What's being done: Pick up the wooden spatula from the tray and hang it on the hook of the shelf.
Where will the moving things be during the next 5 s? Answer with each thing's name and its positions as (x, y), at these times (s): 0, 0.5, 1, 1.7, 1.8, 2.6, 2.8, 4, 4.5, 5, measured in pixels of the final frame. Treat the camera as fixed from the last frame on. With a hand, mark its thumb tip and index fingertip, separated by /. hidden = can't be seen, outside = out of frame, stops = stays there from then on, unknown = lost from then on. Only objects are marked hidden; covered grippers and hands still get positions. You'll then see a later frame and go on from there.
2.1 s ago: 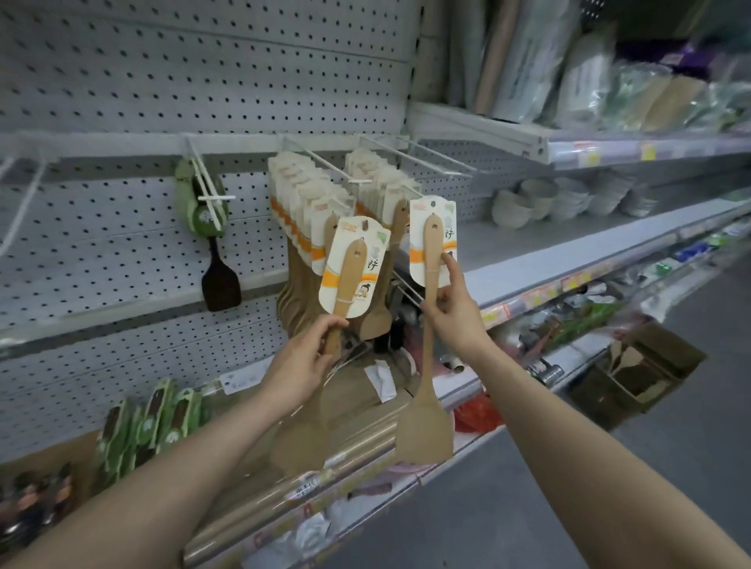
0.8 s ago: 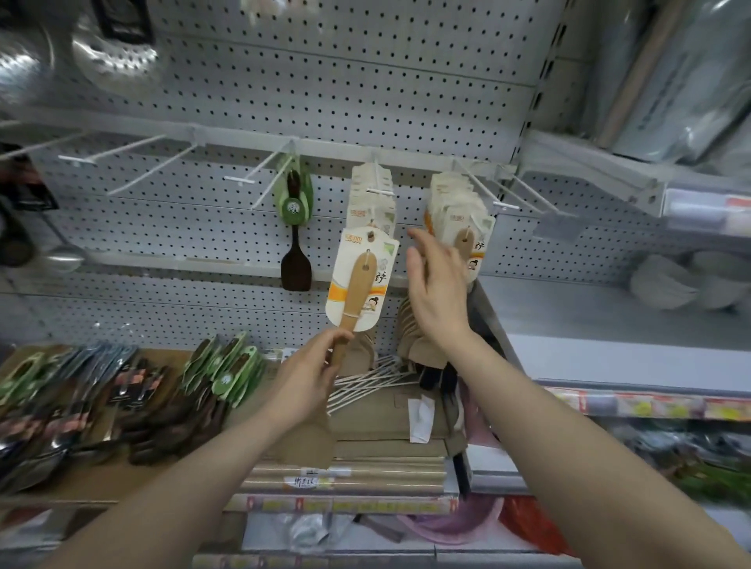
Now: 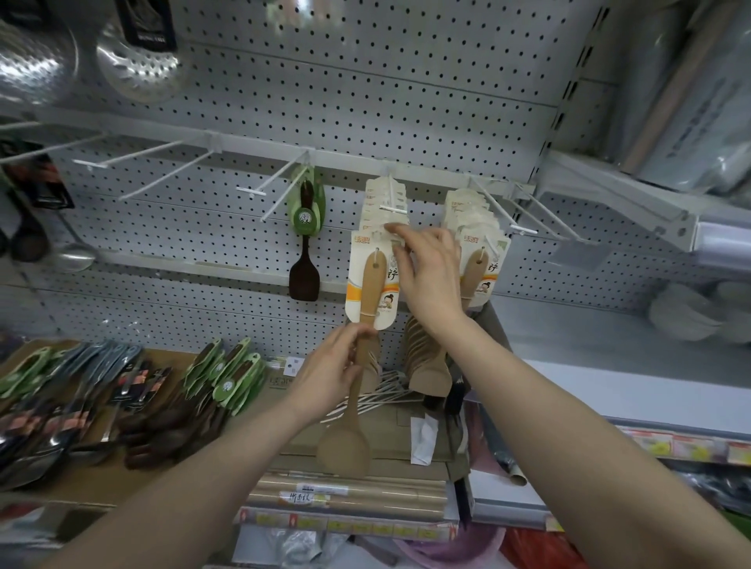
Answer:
wooden spatula with card label: (360, 354) (364, 346) (366, 333) (369, 309) stops
left hand: (357, 368)/(377, 336) (359, 358)/(380, 324) (357, 346)/(382, 311) (322, 336)/(328, 299) (285, 338)/(290, 298) outside outside outside outside outside
right hand: (402, 248)/(394, 226) (390, 237)/(390, 217) (392, 228)/(391, 202) (399, 290)/(375, 244) (361, 313)/(334, 271) outside outside outside outside outside

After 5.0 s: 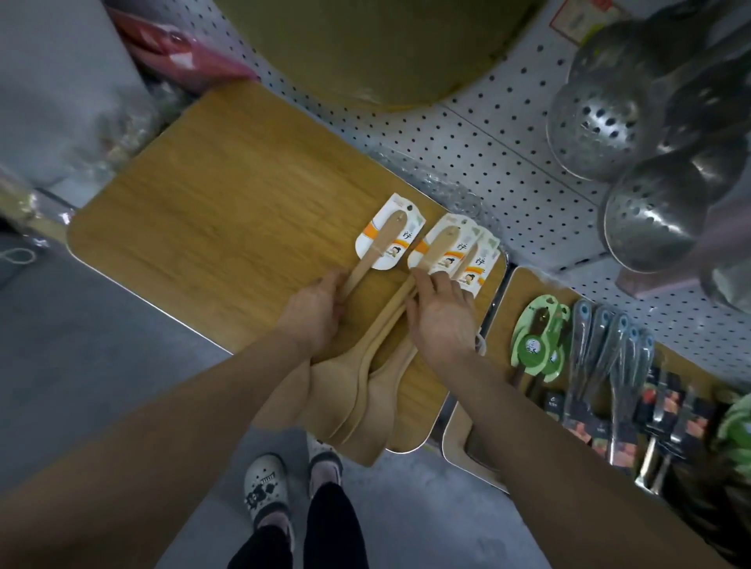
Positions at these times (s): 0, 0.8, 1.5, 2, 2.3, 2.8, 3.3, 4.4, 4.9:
wooden spatula with card label: (334, 307) (252, 307) (210, 367) outside outside outside outside outside outside
wooden spatula with card label: (385, 317) (382, 305) (407, 536) outside hidden hidden hidden outside outside
left hand: (337, 305)/(344, 273) (246, 316)/(261, 251) (190, 386)/(244, 349) outside unknown
right hand: (413, 298)/(420, 273) (386, 276)/(392, 234) (441, 482)/(486, 409) unknown

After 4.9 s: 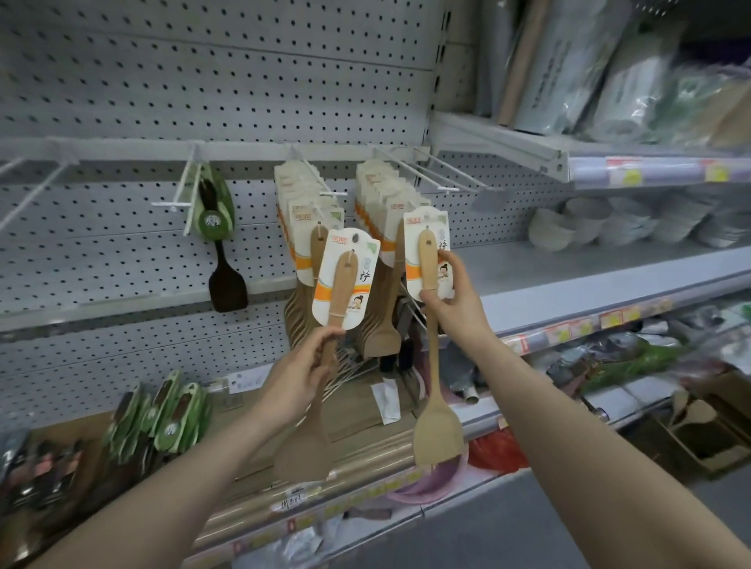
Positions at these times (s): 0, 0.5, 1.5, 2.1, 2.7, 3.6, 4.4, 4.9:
wooden spatula with card label: (326, 358) (321, 354) (310, 330) (319, 295) (307, 313) stops
wooden spatula with card label: (432, 337) (416, 320) (396, 292) stops
left hand: (328, 369)/(344, 333) (328, 364)/(345, 328) (331, 356)/(333, 307) (293, 335)/(281, 290) outside unknown
right hand: (425, 294)/(437, 254) (410, 280)/(426, 244) (333, 218)/(324, 201) (340, 229)/(313, 207) outside unknown

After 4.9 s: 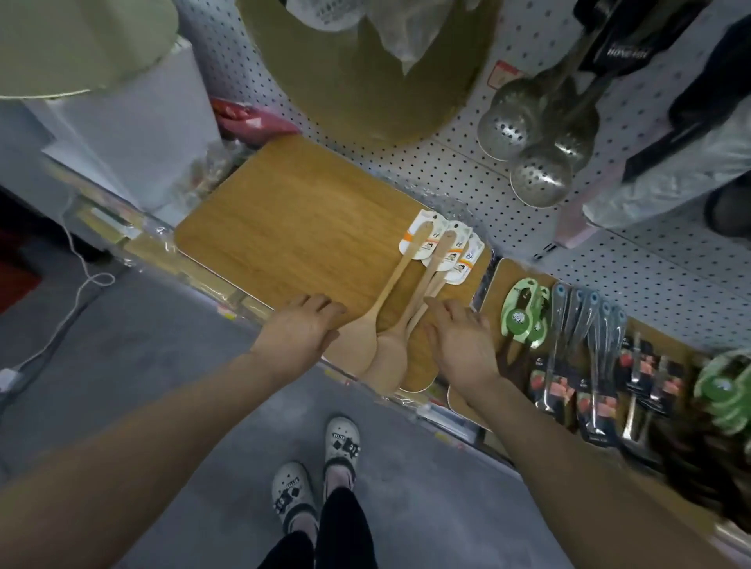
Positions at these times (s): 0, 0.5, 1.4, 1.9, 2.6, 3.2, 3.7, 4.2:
wooden spatula with card label: (385, 293) (385, 291) (336, 298) (318, 343) (552, 565) outside outside outside
wooden spatula with card label: (413, 305) (413, 305) (434, 310) (439, 357) outside hidden hidden outside
left hand: (333, 333)/(339, 311) (393, 289)/(401, 266) (337, 285)/(355, 272) (317, 338)/(349, 310) (554, 556)/outside outside outside outside
right hand: (431, 327)/(431, 303) (438, 300)/(439, 281) (441, 274)/(449, 253) (441, 332)/(444, 288) outside unknown

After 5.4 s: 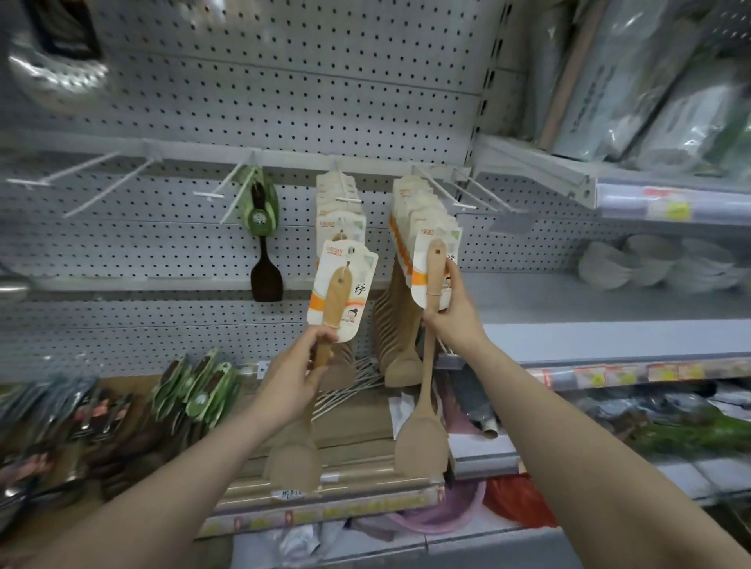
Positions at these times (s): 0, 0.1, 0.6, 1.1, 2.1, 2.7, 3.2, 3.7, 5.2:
wooden spatula with card label: (318, 367) (316, 368) (325, 353) (329, 336) (337, 306) (325, 311) stops
wooden spatula with card label: (429, 347) (427, 342) (419, 310) stops
left hand: (325, 371)/(337, 342) (324, 374)/(336, 345) (333, 361)/(344, 331) (336, 340)/(347, 310) (335, 334)/(340, 298) (179, 311)/(179, 270) outside outside outside
right hand: (422, 304)/(442, 255) (423, 304)/(443, 259) (375, 243)/(368, 231) (356, 224)/(349, 209) (362, 232)/(341, 206) (284, 281)/(262, 249) outside outside outside

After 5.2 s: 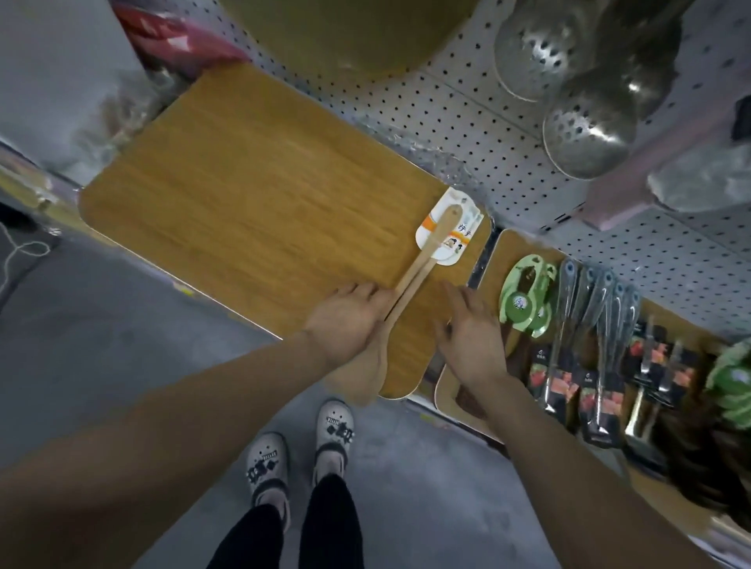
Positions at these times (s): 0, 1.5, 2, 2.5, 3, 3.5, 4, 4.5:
wooden spatula with card label: (401, 287) (331, 338) (538, 476) outside outside outside outside outside
wooden spatula with card label: (405, 302) (470, 409) outside outside hidden outside outside outside
left hand: (375, 318)/(392, 289) (322, 355)/(355, 334) (544, 548)/outside outside outside outside outside outside
right hand: (438, 319)/(445, 283) (476, 380)/(505, 318) outside outside unknown

